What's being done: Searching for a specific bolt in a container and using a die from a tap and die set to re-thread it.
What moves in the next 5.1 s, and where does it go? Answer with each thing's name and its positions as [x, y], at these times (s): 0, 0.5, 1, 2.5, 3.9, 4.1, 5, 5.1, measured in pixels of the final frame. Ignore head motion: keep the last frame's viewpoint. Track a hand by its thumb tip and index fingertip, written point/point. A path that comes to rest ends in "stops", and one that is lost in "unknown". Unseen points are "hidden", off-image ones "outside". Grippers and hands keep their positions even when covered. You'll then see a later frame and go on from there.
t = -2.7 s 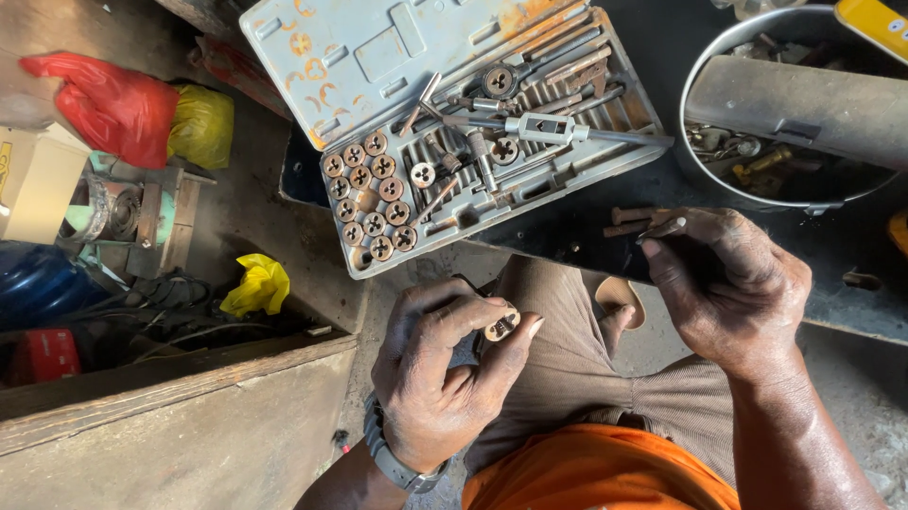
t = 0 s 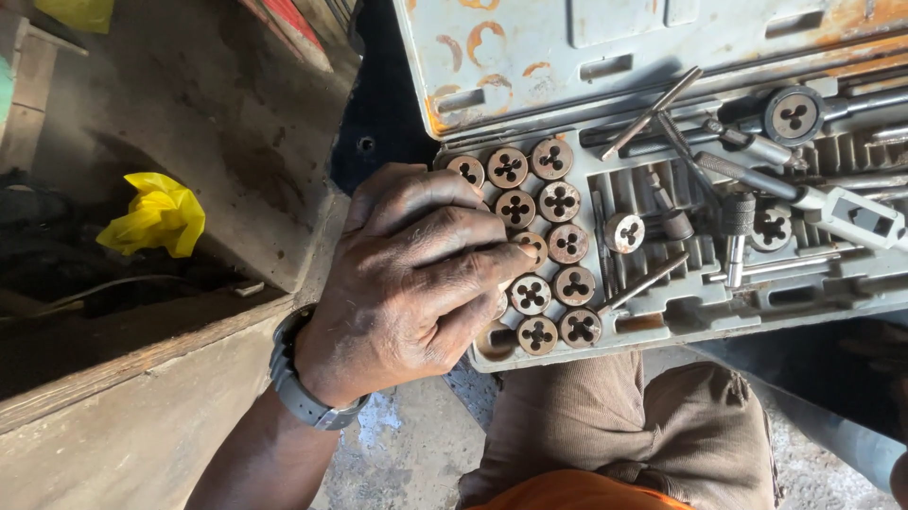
round silver threading die: [580, 329] [580, 329] [580, 329] [739, 449] outside outside outside outside
left hand: [514, 282]/[532, 256] [510, 264]/[531, 259] [523, 252]/[550, 235] [776, 505]/[814, 450] outside outside outside outside

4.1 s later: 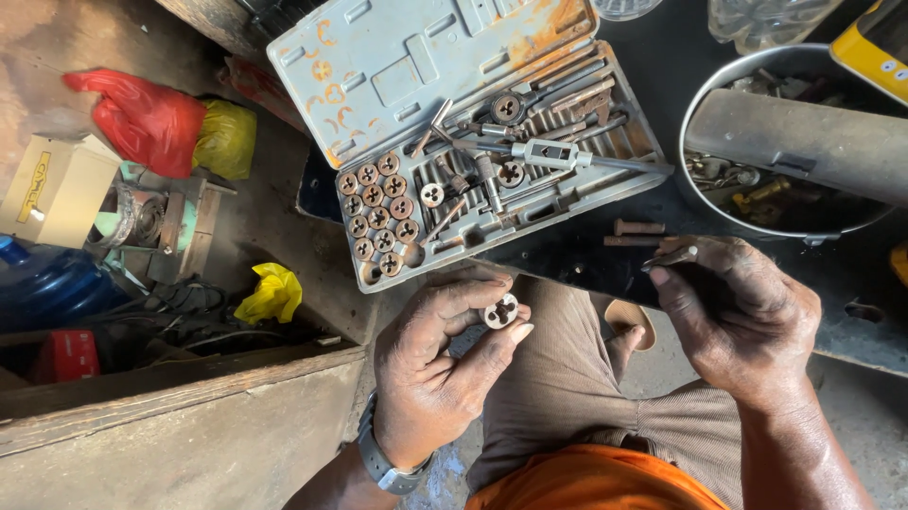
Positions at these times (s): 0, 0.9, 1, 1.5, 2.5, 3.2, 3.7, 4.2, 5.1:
round silver threading die: [501, 312] [504, 312] [504, 313] [505, 313] [504, 314] [501, 314] [494, 318] [496, 324] [516, 327]
steel threading tap: [671, 256] [673, 255] [674, 255] [676, 256] [678, 255] [680, 255] [679, 254] [679, 254] [692, 284]
left hand: [519, 328]/[502, 294] [523, 331]/[507, 293] [524, 332]/[507, 294] [524, 328]/[508, 294] [519, 327]/[512, 286] [512, 335]/[509, 293] [516, 340]/[491, 308] [523, 333]/[497, 310] [540, 355]/[527, 307]
right hand: [661, 267]/[671, 264] [661, 265]/[670, 264] [661, 265]/[670, 266] [662, 264]/[670, 262] [665, 263]/[672, 261] [665, 267]/[677, 265] [663, 266]/[675, 262] [662, 268]/[676, 267] [668, 308]/[737, 253]

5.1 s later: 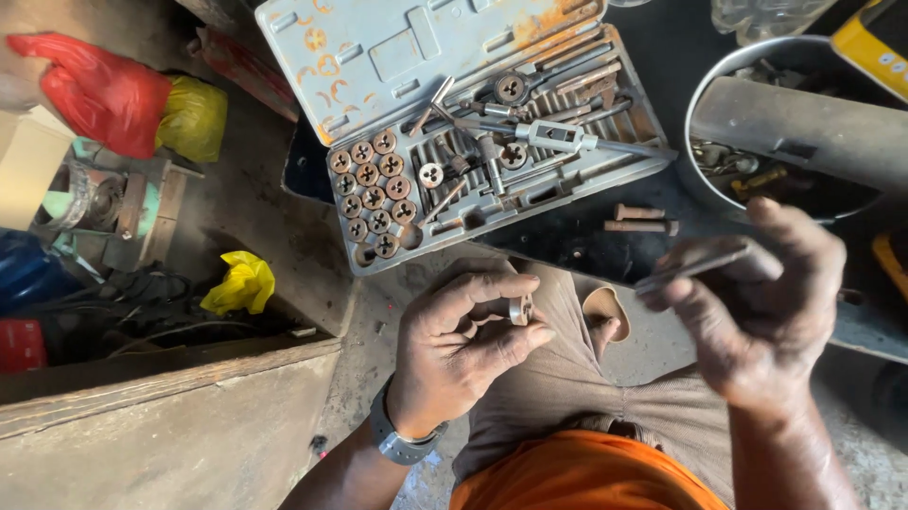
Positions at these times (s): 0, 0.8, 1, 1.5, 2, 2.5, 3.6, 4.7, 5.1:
round silver threading die: [521, 309] [532, 373] [531, 378] [533, 381] [460, 325] [452, 346] [772, 358] [655, 351] [670, 360]
steel threading tap: [692, 268] [580, 371] [578, 380] [577, 379] [542, 308] hidden [461, 187] stops
long rusty bolt: [640, 227] [640, 227] [640, 227] [640, 227] [640, 227] [640, 227] hidden [616, 343] [632, 360]
left hand: [545, 337]/[534, 288] [562, 401]/[548, 348] [560, 405]/[545, 354] [561, 405]/[546, 355] [473, 342]/[472, 310] [448, 347]/[456, 329] [653, 218]/[650, 217] [588, 337]/[596, 315] [618, 359]/[624, 339]
right hand: [669, 291]/[741, 236] [587, 392]/[628, 384] [583, 400]/[620, 395] [581, 395]/[615, 386] [546, 313]/[552, 315] [465, 201]/[441, 185] [753, 364]/[789, 347] [636, 381]/[664, 340] [648, 390]/[673, 343]

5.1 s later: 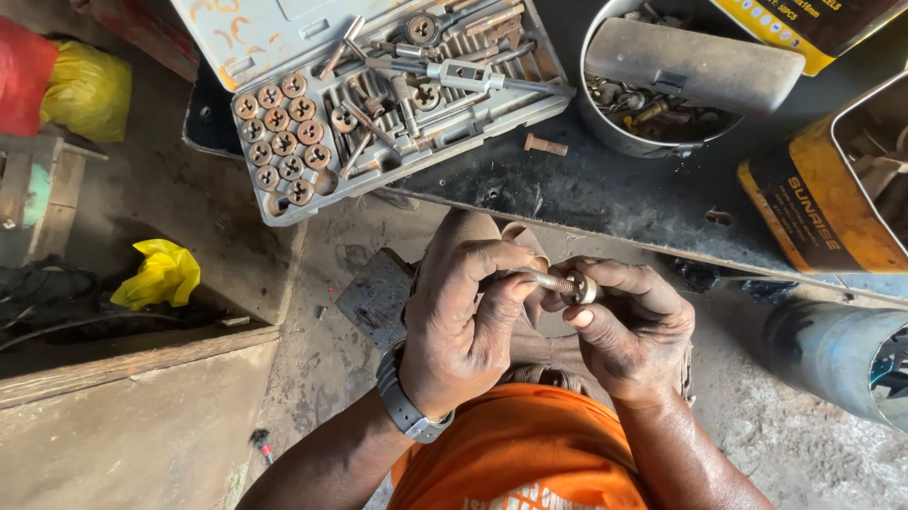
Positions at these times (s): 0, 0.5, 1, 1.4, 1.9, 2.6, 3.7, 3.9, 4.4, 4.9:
round silver threading die: [582, 288] [598, 280] [534, 330] [522, 340] [549, 318] [543, 296] [576, 328] [570, 332] [587, 312] [585, 323]
long rusty bolt: [543, 280] [558, 284] [512, 321] [520, 320] [529, 318] [526, 292] [548, 322] [547, 326] [565, 317] [560, 319]
left hand: [524, 270]/[530, 252] [547, 294]/[554, 280] [496, 331]/[516, 306] [486, 336]/[509, 318] [511, 323]/[521, 304] [524, 300]/[525, 285] [520, 316]/[540, 324] [515, 320]/[536, 325] [534, 321]/[544, 316] [542, 325]/[550, 300]
right hand: [562, 316]/[584, 273] [604, 304]/[605, 268] [517, 360]/[535, 304] [519, 366]/[515, 310] [542, 336]/[545, 297] [546, 294]/[541, 298] [575, 349]/[564, 307] [571, 360]/[559, 317] [565, 343]/[588, 295] [569, 343]/[591, 306]

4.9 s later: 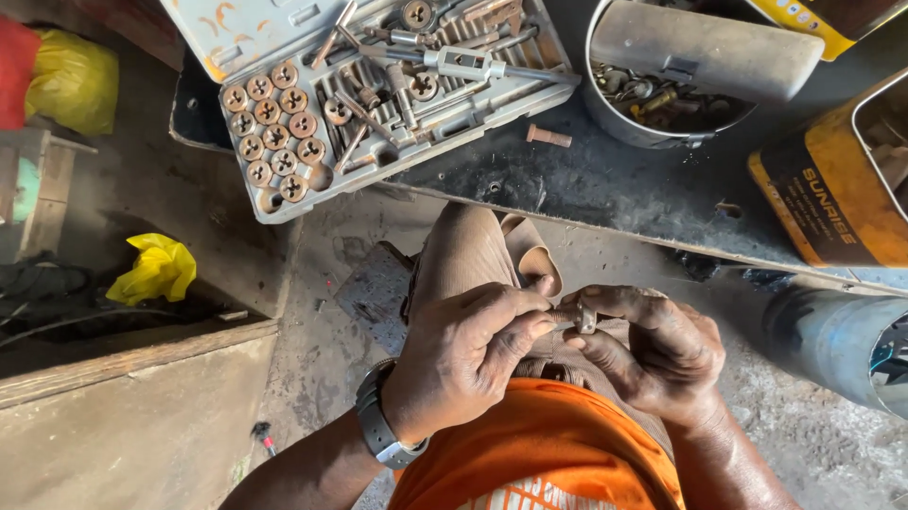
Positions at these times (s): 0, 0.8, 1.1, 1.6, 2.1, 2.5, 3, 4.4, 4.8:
round silver threading die: [585, 319] [577, 321] [574, 328] [582, 314] [552, 314] [542, 328] [536, 331] [583, 348] [603, 314]
long rusty bolt: [559, 317] [552, 317] [549, 320] [558, 316] [530, 309] [515, 323] hidden [550, 336] [521, 273]
left hand: [540, 323]/[549, 296] [529, 300]/[540, 316] [536, 298]/[542, 321] [543, 318]/[548, 305] [511, 310]/[519, 311] [501, 327]/[519, 309] [508, 327]/[520, 333] [534, 336]/[535, 337] [514, 320]/[544, 294]
right hand: [569, 339]/[591, 301] [562, 335]/[568, 303] [559, 344]/[566, 307] [572, 339]/[584, 304] [546, 344]/[555, 293] [520, 355]/[549, 304] [531, 364]/[524, 308] [590, 361]/[577, 313] [626, 327]/[579, 295]

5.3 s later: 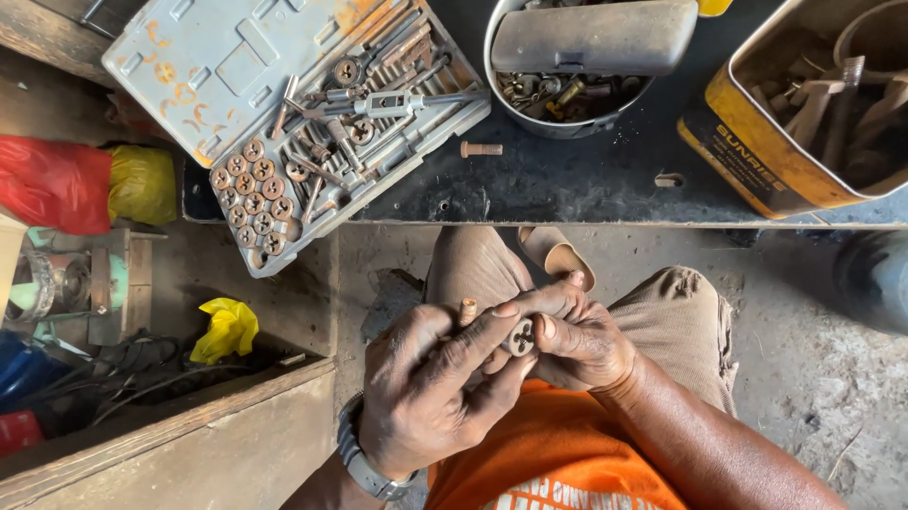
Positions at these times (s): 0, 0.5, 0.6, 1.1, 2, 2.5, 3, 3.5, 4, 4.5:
round silver threading die: [521, 337] [520, 341] [522, 342] [565, 296] [556, 234] [552, 202] [633, 266] outside [899, 485] outside
long rusty bolt: [467, 310] [463, 314] [461, 315] [385, 293] [437, 252] [463, 232] [463, 220] [442, 222] [834, 364] [893, 482]
left hand: [521, 356]/[505, 309] [525, 351]/[507, 318] [526, 354]/[509, 320] [406, 310]/[389, 258] [158, 150]/[165, 140] [500, 203]/[506, 196] [496, 197]/[500, 191] [473, 187]/[472, 184] [885, 366]/[863, 358] outside
right hand: [540, 330]/[497, 313] [543, 331]/[488, 325] [544, 333]/[487, 326] [587, 299]/[551, 276] [588, 196]/[583, 183] [550, 212]/[548, 186] [631, 278]/[620, 250] outside [902, 489]/[899, 486] outside

